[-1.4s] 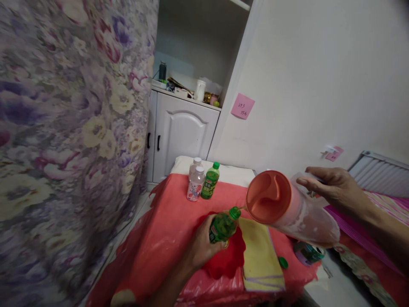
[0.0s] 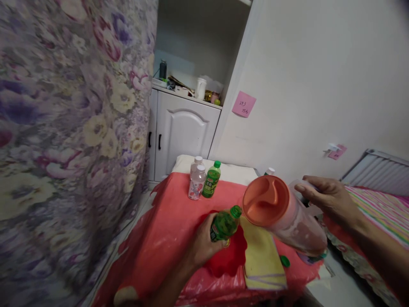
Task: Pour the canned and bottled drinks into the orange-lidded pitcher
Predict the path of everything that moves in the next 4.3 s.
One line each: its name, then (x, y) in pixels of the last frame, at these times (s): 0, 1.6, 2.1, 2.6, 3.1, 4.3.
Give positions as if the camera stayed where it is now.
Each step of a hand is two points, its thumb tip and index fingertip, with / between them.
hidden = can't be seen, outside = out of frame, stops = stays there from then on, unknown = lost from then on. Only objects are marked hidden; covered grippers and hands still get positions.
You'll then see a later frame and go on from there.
orange-lidded clear pitcher: (286, 215) (278, 216) (281, 219) stops
green bottle cap: (284, 261) (284, 261) (284, 261) (285, 257) (284, 279) (243, 209)
left hand: (227, 242)/(226, 216) (228, 237)/(220, 216) (230, 233)/(221, 215) (227, 235)/(220, 215) (228, 235)/(222, 215) (232, 237)/(227, 214)
right hand: (294, 185)/(308, 201) (306, 222)/(301, 236) (296, 246)/(293, 241) (283, 257)/(282, 253) (283, 281)/(278, 274) (243, 212)/(238, 200)

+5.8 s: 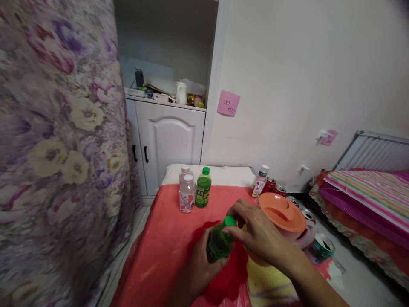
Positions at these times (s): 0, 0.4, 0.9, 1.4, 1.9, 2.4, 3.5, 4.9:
green plastic tea bottle: (220, 242) (220, 243) (220, 244) (219, 242) (219, 243) (220, 243) (220, 244) (257, 185)
green bottle cap: (230, 222) (230, 223) (230, 224) (228, 222) (229, 223) (228, 224) (229, 224) (264, 167)
left hand: (229, 257)/(224, 230) (228, 257)/(224, 231) (229, 257)/(224, 230) (230, 255)/(224, 229) (229, 257)/(223, 229) (229, 258)/(222, 228) (230, 259)/(224, 229) (213, 244)/(213, 231)
right hand: (225, 228)/(230, 223) (228, 226)/(226, 222) (224, 234)/(234, 226) (226, 234)/(226, 215) (230, 230)/(226, 219) (235, 223)/(242, 236) (230, 232)/(228, 215) (261, 170)/(261, 169)

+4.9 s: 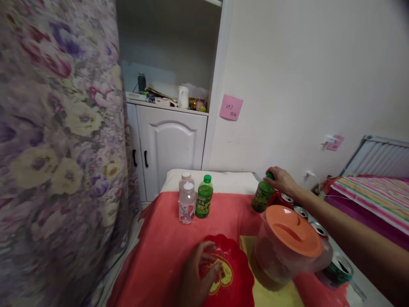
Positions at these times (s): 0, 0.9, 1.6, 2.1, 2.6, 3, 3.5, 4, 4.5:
green plastic tea bottle: (263, 194) (272, 197) (275, 195) stops
green bottle cap: (270, 175) (279, 184) stops
green plastic tea bottle: (204, 199) (204, 199) (204, 199) (201, 203) (216, 216) (221, 263) (224, 262) (224, 267) (225, 266)
green bottle cap: (208, 178) (208, 178) (208, 178) (205, 182) (224, 199) (238, 243) (248, 245) (249, 251) (248, 249)
left hand: (215, 264)/(215, 247) (216, 264)/(216, 249) (212, 266)/(211, 250) (205, 267)/(206, 250) (204, 257)/(195, 233) (225, 279)/(218, 245) (225, 278)/(219, 245) (226, 289)/(226, 246) (225, 290)/(225, 246)
right hand: (266, 177)/(266, 176) (276, 187)/(277, 179) (226, 185)/(221, 174) (200, 194)/(199, 186) (226, 204)/(220, 199) (235, 256)/(225, 238) (238, 247)/(240, 243) (243, 261)/(239, 239) (247, 259)/(239, 238)

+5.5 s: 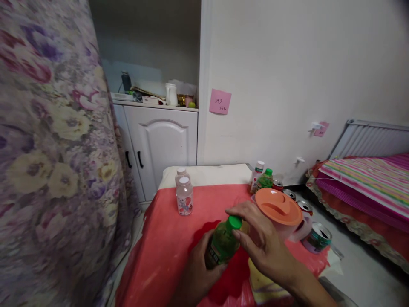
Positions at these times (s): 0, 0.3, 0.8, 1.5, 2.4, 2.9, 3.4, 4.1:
orange-lidded clear pitcher: (276, 222) (276, 222) (276, 222) (276, 222) (271, 218) (267, 215) (276, 231) (280, 235)
green plastic tea bottle: (221, 245) (222, 243) (219, 235) (219, 232) (218, 232) (219, 233) (219, 238) (222, 242)
green bottle cap: (235, 222) (241, 217) (283, 301) (289, 252) (291, 259) stops
left hand: (225, 262)/(222, 229) (226, 260)/(220, 228) (223, 252)/(214, 229) (223, 246)/(213, 224) (223, 251)/(214, 228) (223, 253)/(217, 226) (222, 261)/(218, 229) (224, 265)/(221, 231)
right hand: (237, 232)/(227, 216) (240, 227)/(236, 211) (280, 290)/(269, 296) (293, 248)/(285, 245) unknown

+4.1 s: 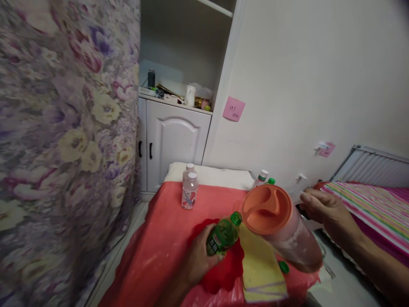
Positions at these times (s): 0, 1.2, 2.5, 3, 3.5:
right hand: (299, 194)/(311, 213) (289, 188)/(303, 203) (286, 187)/(295, 199) stops

